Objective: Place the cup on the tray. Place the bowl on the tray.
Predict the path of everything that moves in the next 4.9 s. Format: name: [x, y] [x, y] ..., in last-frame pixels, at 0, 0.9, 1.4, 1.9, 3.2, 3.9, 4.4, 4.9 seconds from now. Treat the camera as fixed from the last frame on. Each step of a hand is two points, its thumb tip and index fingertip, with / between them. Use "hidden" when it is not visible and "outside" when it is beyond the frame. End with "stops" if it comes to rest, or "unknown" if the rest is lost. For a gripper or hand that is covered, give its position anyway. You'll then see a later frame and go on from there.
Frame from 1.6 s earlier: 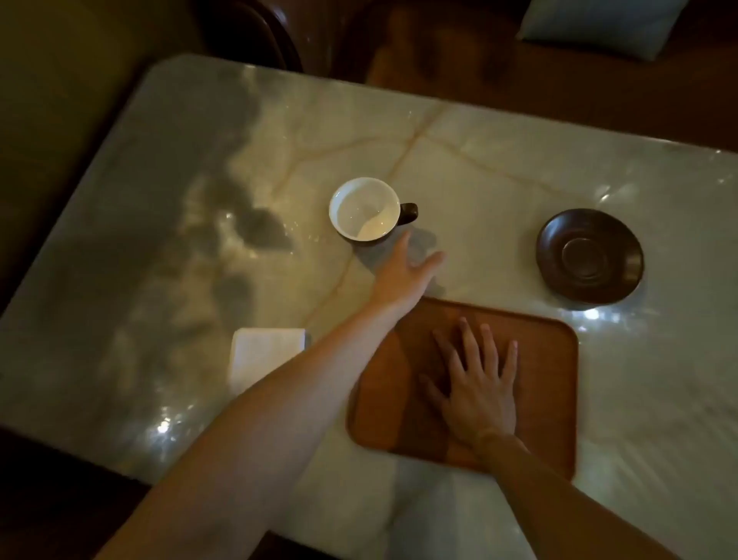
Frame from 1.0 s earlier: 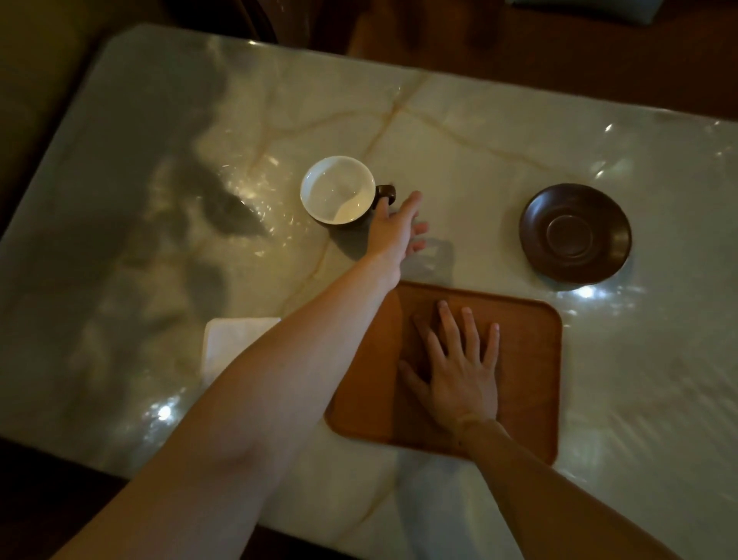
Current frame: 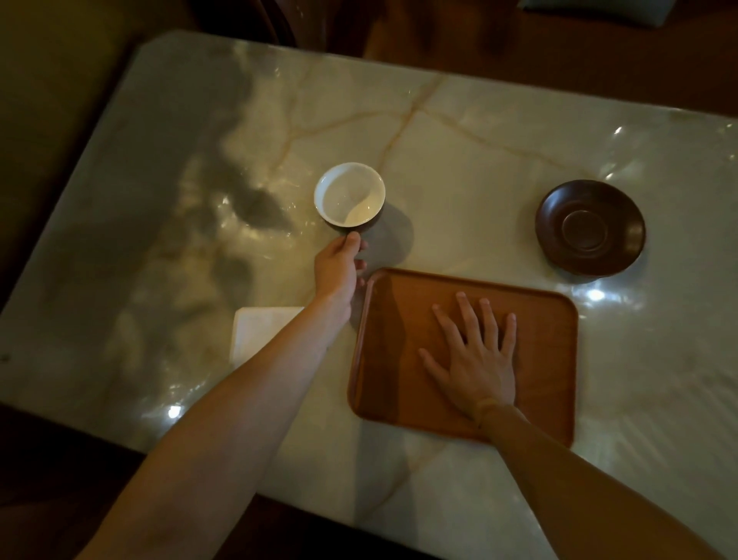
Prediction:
brown cup with white interior: [351, 197] [408, 282] [415, 294] [416, 293] [409, 283] stops
left hand: [356, 237]/[366, 243] [403, 329]/[416, 338] [415, 340]/[426, 345] [418, 337]/[429, 344] [497, 359]/[478, 339] [572, 310]/[548, 271] [567, 284]/[547, 234] [554, 269]/[529, 210]
right hand: [424, 348]/[440, 306] [425, 348]/[447, 312] [429, 349]/[455, 340] [442, 360]/[453, 312] [588, 411]/[584, 386] [722, 345]/[704, 316] [688, 309]/[699, 262] [626, 295]/[669, 235]

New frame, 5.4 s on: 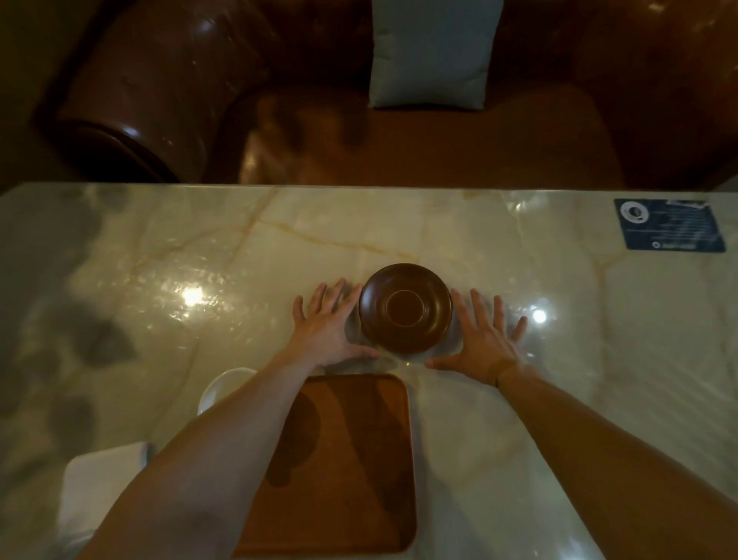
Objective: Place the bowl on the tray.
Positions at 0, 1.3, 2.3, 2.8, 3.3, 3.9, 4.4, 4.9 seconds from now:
shallow dark brown bowl: [405, 308] [404, 312] [394, 355] [377, 432] [361, 448] [359, 435] stops
left hand: [381, 352]/[357, 283] [383, 351]/[358, 284] [378, 419]/[331, 330] [374, 506]/[312, 413] [358, 516]/[298, 437] [356, 494]/[298, 424] [353, 486]/[297, 421] [327, 509]/[306, 474]
right hand: [425, 362]/[458, 287] [414, 362]/[450, 290] [419, 417]/[447, 317] [414, 490]/[423, 376] [397, 502]/[399, 391] [394, 482]/[398, 379] [392, 471]/[405, 378] [416, 487]/[422, 451]

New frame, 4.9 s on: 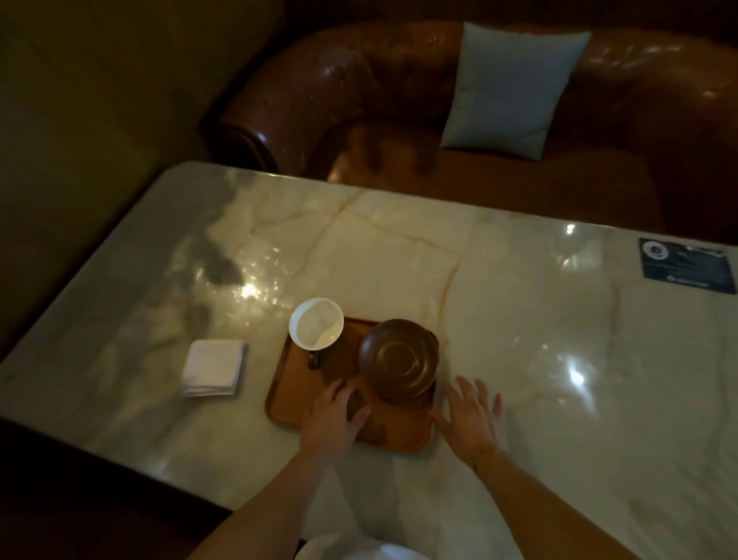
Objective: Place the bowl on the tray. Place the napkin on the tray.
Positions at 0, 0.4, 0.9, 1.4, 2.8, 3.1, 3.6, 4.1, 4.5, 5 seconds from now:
folded white napkin: [213, 367] [213, 367] [213, 367] [213, 367] [212, 367] [207, 374] [218, 381] [278, 416] [292, 418] [298, 399]
left hand: [367, 407]/[353, 387] [332, 423]/[328, 417] [242, 412]/[248, 394] [186, 392]/[198, 371] [194, 372]/[197, 344] [191, 370]/[190, 354] [204, 377]/[204, 363] [258, 393]/[260, 391] [267, 400]/[274, 389] [280, 389]/[286, 370]
right hand: [435, 404]/[444, 387] [413, 421]/[415, 413] [326, 418]/[329, 407] [249, 390]/[261, 382] [225, 378]/[236, 341] [231, 366]/[233, 351] [242, 374]/[251, 363] [304, 407]/[312, 393] [313, 424]/[325, 398] [309, 414]/[326, 383]

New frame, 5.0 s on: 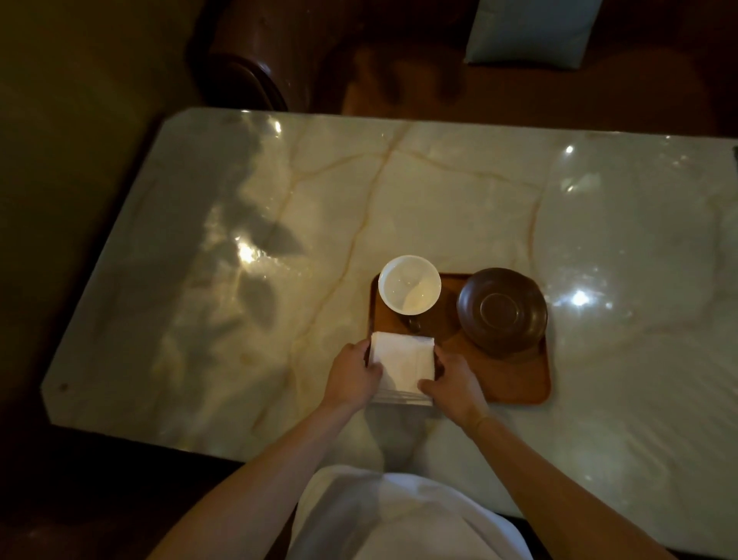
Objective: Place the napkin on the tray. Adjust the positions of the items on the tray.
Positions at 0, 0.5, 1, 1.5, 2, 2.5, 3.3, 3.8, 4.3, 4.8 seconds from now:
left hand: [381, 360]/[379, 339] [388, 363]/[377, 329] [389, 366]/[374, 325] [388, 364]/[372, 326] [384, 318]/[379, 274] [391, 315]/[423, 255] [403, 320]/[411, 255] [409, 326]/[390, 260] [388, 318]/[380, 269] [397, 322]/[373, 279]
right hand: [419, 381]/[425, 346] [425, 373]/[430, 336] [422, 371]/[435, 333] [435, 376]/[443, 353] [483, 392]/[491, 368] [533, 367]/[563, 335] [526, 375]/[561, 338] [526, 362]/[552, 333] [444, 321]/[447, 308] [452, 308]/[453, 292]

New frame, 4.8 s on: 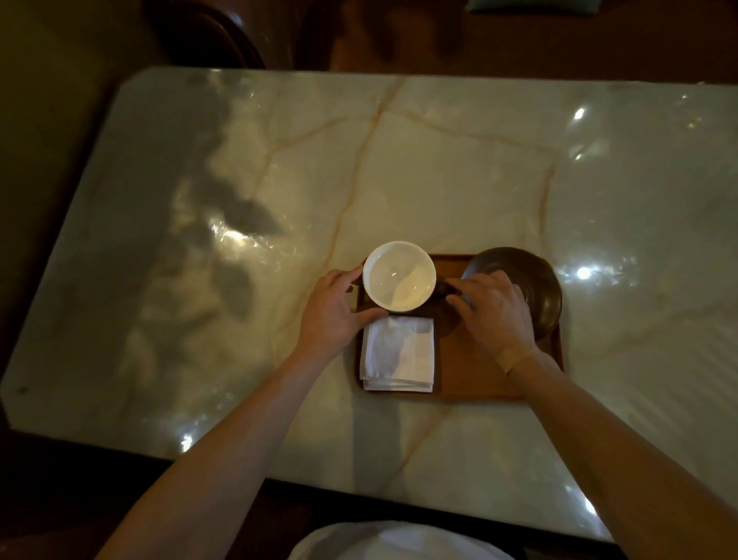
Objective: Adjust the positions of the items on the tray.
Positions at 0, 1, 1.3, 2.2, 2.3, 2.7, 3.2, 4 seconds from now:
left hand: [387, 313]/[360, 263] [385, 313]/[369, 254] [386, 316]/[366, 256] [426, 380]/[416, 356] [441, 382]/[426, 361] [493, 363]/[467, 318] [498, 353]/[451, 301] [497, 336]/[452, 288]
right hand: [451, 295]/[452, 277] [454, 286]/[451, 270] [448, 289]/[453, 265] [524, 359]/[512, 350] [544, 362]/[531, 350] [572, 350]/[562, 330] [535, 353]/[568, 287] [531, 346]/[567, 274]

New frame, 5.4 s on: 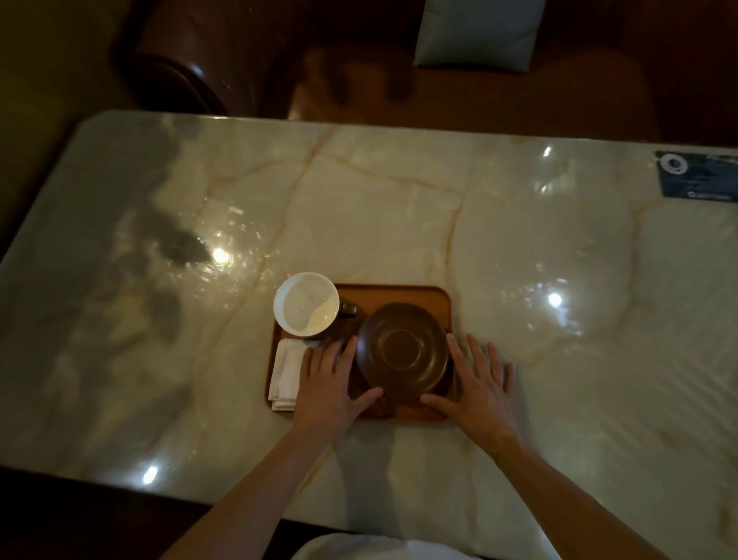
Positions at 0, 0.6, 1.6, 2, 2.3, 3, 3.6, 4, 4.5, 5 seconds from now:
left hand: [380, 386]/[352, 336] [378, 390]/[350, 340] [374, 389]/[349, 336] [372, 387]/[348, 332] [370, 385]/[348, 335] [368, 383]/[346, 333] [350, 393]/[334, 365] [291, 424]/[291, 407] [245, 405]/[255, 374] [272, 406]/[283, 364]
right hand: [424, 395]/[456, 333] [425, 391]/[449, 323] [414, 393]/[443, 323] [410, 393]/[447, 326] [411, 392]/[448, 327] [410, 391]/[446, 326] [425, 397]/[429, 364] [397, 412]/[393, 394] [323, 416]/[330, 393] [322, 414]/[326, 372]

